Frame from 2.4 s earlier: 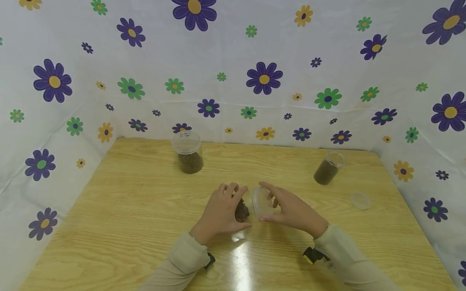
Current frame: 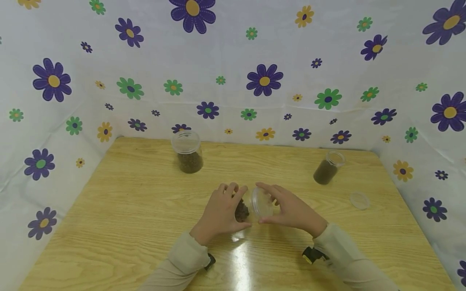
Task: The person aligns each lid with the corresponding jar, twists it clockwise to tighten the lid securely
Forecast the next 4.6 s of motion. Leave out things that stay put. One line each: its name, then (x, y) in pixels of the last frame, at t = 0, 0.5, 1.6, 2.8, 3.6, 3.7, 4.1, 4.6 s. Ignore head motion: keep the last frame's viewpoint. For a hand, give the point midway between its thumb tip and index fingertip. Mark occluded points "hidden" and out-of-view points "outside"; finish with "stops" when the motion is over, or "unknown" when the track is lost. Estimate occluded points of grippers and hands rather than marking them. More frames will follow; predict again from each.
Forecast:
large clear jar with dark contents: (248, 209) (248, 209) (247, 208) (247, 208) (244, 205) (242, 203) (239, 195) (234, 179)
large clear plastic lid: (263, 205) (264, 205) (262, 205) (262, 206) (256, 199) (252, 196) (245, 187) (235, 166)
left hand: (241, 203) (241, 204) (240, 203) (242, 205) (237, 200) (235, 198) (232, 191) (225, 172)
right hand: (249, 198) (249, 198) (248, 203) (250, 203) (250, 196) (249, 195) (241, 189) (234, 169)

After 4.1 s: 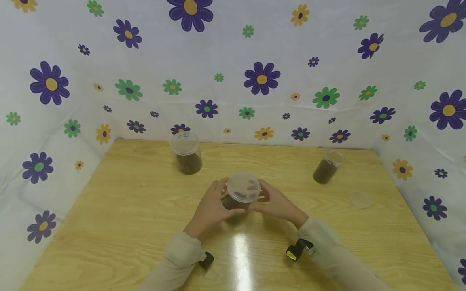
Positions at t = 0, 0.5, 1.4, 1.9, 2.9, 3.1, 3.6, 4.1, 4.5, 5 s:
large clear jar with dark contents: (238, 196) (233, 179) (235, 160) (236, 157) stops
large clear plastic lid: (244, 187) (235, 166) (236, 147) stops
left hand: (231, 191) (224, 172) (227, 153) (226, 152) (222, 162) (232, 168) (270, 166) (299, 164) (301, 168) (300, 170)
right hand: (240, 189) (233, 170) (235, 152) (236, 151) (248, 162) (262, 169) (322, 173) (325, 165) (320, 162) (313, 167)

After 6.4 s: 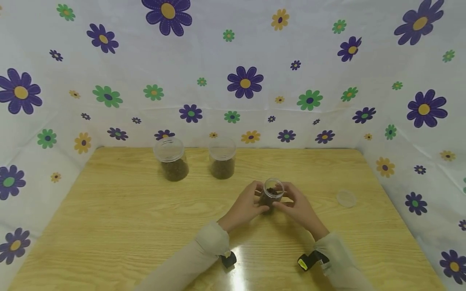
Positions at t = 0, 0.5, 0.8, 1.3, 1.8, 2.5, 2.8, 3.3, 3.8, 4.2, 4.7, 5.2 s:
small clear jar with dark contents: (271, 195) (259, 207) (253, 212) (249, 211) (252, 214) (248, 220) stops
small clear plastic lid: (347, 198) (347, 198) (347, 198) (347, 198) (345, 200) (344, 203) (342, 202) (342, 202) (331, 202) (319, 198) (302, 198) (290, 201)
left hand: (258, 194) (247, 206) (242, 209) (238, 208) (245, 208) (244, 214) stops
right hand: (264, 190) (253, 202) (249, 206) (246, 205) (296, 187) (324, 197) (323, 199) (324, 200) (312, 196) (300, 194) (284, 192) (273, 195)

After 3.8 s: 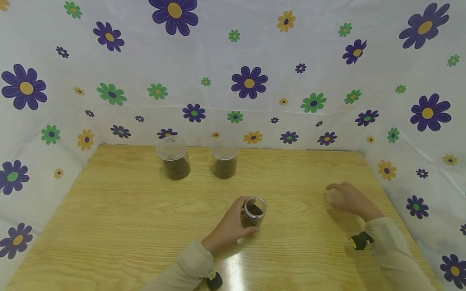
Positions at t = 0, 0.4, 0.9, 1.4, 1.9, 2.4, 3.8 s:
small clear plastic lid: (334, 196) (323, 193) (307, 192) (295, 195) (292, 195) (288, 197) (271, 207)
right hand: (314, 192) (303, 189) (288, 188) (277, 190) (274, 191) (275, 196) (263, 207)

